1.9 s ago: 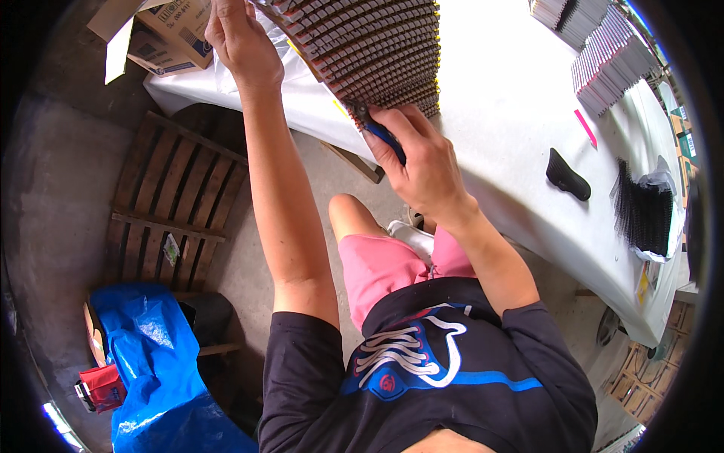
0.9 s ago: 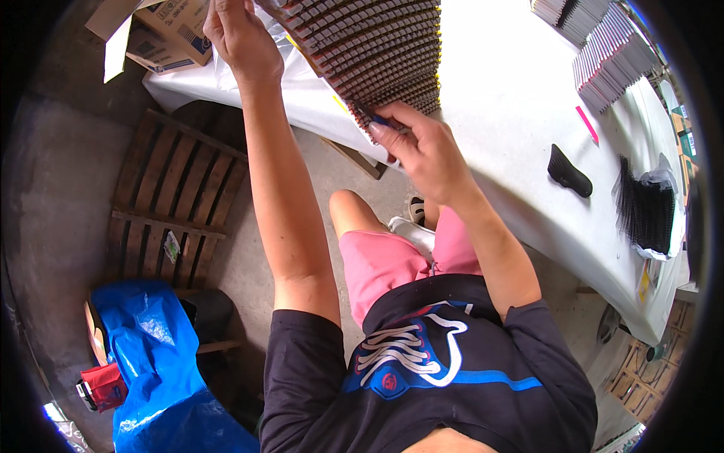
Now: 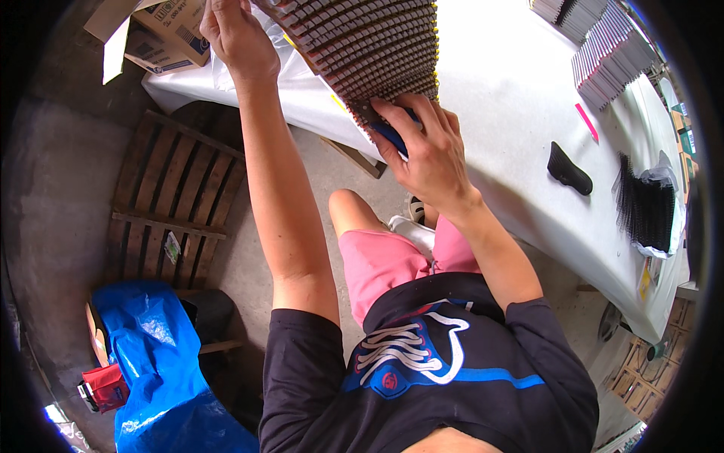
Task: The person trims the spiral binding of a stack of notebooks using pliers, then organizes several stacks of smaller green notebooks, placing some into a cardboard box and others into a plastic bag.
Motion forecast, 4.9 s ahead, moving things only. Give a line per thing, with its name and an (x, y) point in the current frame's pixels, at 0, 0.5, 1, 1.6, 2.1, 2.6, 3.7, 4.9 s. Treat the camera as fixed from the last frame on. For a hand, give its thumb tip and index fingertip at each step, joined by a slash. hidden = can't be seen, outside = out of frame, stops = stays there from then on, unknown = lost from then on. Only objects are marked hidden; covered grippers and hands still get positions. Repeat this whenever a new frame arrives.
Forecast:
blue-handled pliers: (388, 130) (393, 136) (393, 136) (387, 138) (388, 147) (402, 146) (390, 150) (397, 148)
stack of yellow-orange spiral notebooks: (362, 45) (368, 52) (374, 57) (373, 61) stops
left hand: outside outside outside outside outside outside outside (188, 0)/outside
right hand: (377, 137)/(377, 108) (378, 137)/(383, 112) (372, 141)/(375, 119) (380, 139)/(383, 113) (381, 123)/(370, 129) (392, 150)/(394, 121) (381, 134)/(372, 133) (388, 155)/(388, 124)

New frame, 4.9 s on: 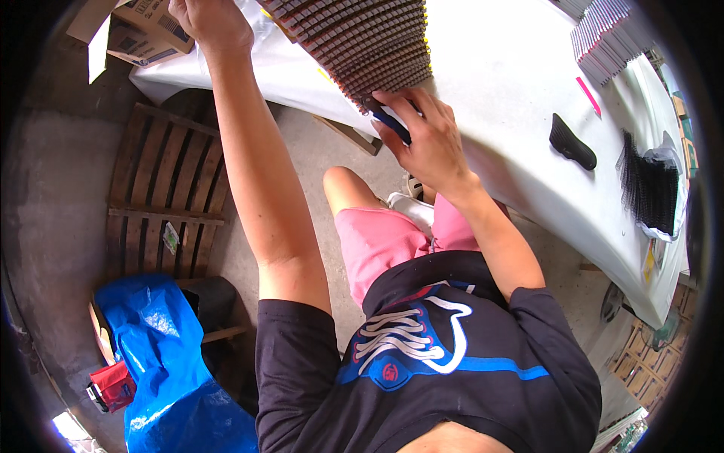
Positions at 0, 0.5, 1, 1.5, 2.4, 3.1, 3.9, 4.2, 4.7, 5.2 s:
blue-handled pliers: (389, 120) (387, 132) (385, 123) (382, 122) (389, 124) (393, 127) (396, 125) (393, 132) (395, 148) (395, 130)
right hand: (380, 127)/(378, 95) (371, 117)/(368, 111) (376, 128)/(376, 97) (374, 126)/(374, 99) (379, 129)/(381, 104) (389, 132)/(389, 105) (389, 133)/(392, 113) (387, 138)/(387, 112) (382, 128)/(379, 133) (391, 140)/(391, 113)

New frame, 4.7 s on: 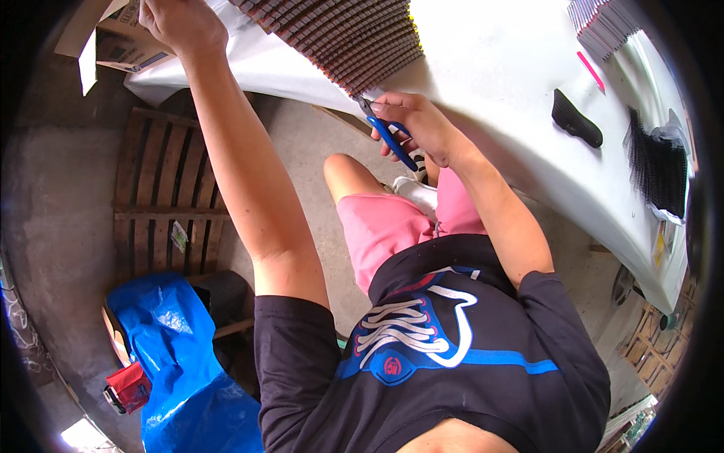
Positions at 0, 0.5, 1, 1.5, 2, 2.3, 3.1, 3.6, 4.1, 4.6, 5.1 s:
blue-handled pliers: (387, 131) (385, 113) (501, 77) (518, 81) stops
stack of yellow-orange spiral notebooks: (339, 27) (343, 26) outside outside outside outside (290, 11) outside outside outside hidden
left hand: outside outside outside (126, 36)/outside outside (144, 18)/outside (326, 91)/(306, 67) (373, 59)/(360, 37) (487, 16)/outside (539, 17)/outside outside
right hand: (374, 112)/(373, 117) (385, 123)/(382, 96) (486, 82)/(493, 63) (466, 16)/outside unknown

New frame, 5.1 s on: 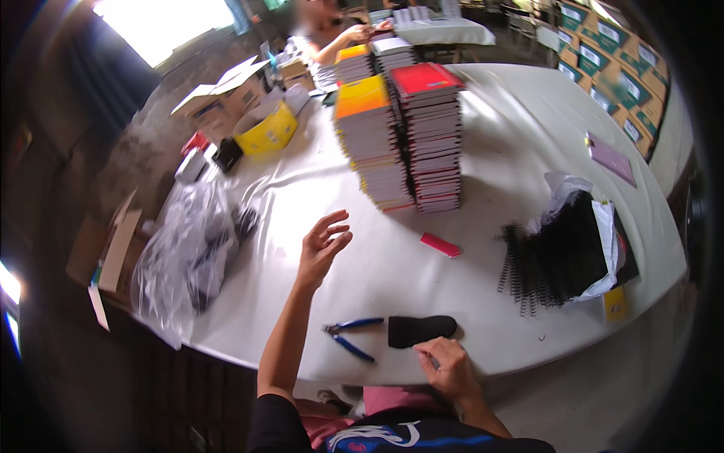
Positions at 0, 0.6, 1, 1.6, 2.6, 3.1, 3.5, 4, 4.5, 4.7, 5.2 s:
clear plastic bag of scraps: (190, 251) (190, 251) (190, 251) (190, 251) (149, 236) (175, 197) (222, 251) (194, 248) (146, 241) (194, 256) (198, 216)
left hand: (349, 239)/(342, 215) outside/(127, 440) (88, 407)/(92, 388) (63, 392)/(73, 403) (122, 230)/(129, 224) (120, 189)/(121, 177) (168, 224)/(177, 210) (164, 275)/(184, 266) (144, 260)/(143, 250) (182, 232)/(194, 221) (161, 184)/(163, 151)
right hand: (421, 355)/(418, 349) (277, 371)/(264, 368) (189, 359)/(179, 356) (152, 311)/(145, 305) (234, 176)/(237, 165) (257, 77)/(253, 74) (278, 209)/(276, 212) (274, 195)/(260, 192) (221, 207)/(237, 191) (200, 273)/(189, 242) (210, 230)/(195, 223)

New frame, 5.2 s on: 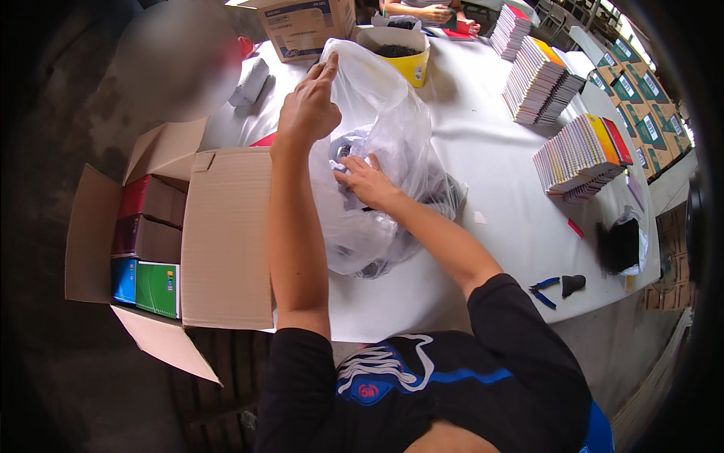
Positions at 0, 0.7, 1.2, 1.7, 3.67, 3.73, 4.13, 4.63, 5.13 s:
clear plastic bag of scraps: (379, 170) (377, 205) (377, 215) (380, 209) (367, 202) (371, 202) (372, 206) (370, 186) (375, 186)
left hand: (319, 108)/(329, 53) (374, 294)/(399, 266) (379, 296)/(388, 272) (368, 289)/(372, 274) (404, 255)/(388, 211) (413, 276)/(395, 224) (391, 293)/(391, 278) (409, 242)/(386, 228) (389, 263)/(374, 248)
right hand: (355, 182)/(323, 171) (459, 221)/(444, 175) (463, 226)/(458, 201) (439, 254)/(433, 252) (399, 227)/(360, 197) (399, 227)/(361, 195) (407, 254)/(364, 208) (393, 203)/(353, 161) (442, 227)/(432, 218)

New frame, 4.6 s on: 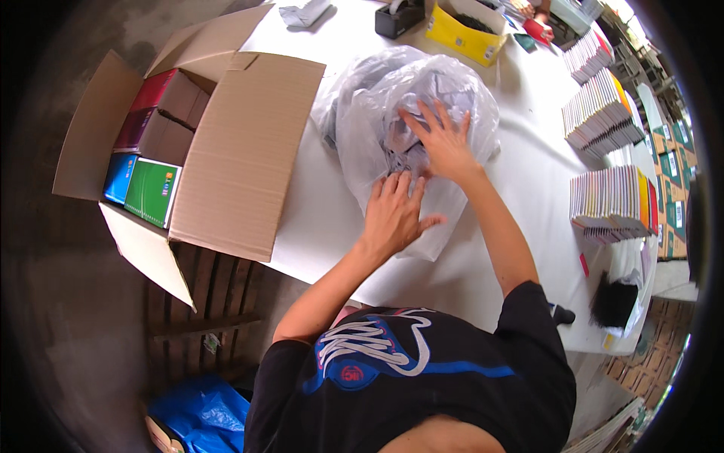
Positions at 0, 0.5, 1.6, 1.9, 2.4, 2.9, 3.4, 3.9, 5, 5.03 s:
clear plastic bag of scraps: (413, 142) (418, 144) (395, 80) stops
stack of green unbound notebooks: (153, 191) (153, 191) (197, 165) (198, 179) (186, 202) (182, 231) (175, 237) (195, 235) (185, 204) (179, 200)
left hand: (435, 213)/(417, 190) (405, 227)/(395, 206) (173, 293)/(144, 267) (172, 256)/(132, 199) (172, 244)/(145, 202) (138, 246)/(131, 205) (134, 253)/(128, 211) (126, 235)/(132, 212) (132, 226)/(134, 207) (133, 226)/(134, 206)
right hand: (427, 168)/(403, 111) (469, 209)/(462, 197) (187, 152)/(219, 145) (179, 158)/(203, 172) (152, 199)/(180, 208) (138, 225)/(185, 188) (142, 226)/(169, 182) (152, 212)/(191, 193) (151, 193)/(172, 177) (146, 188)/(169, 171)

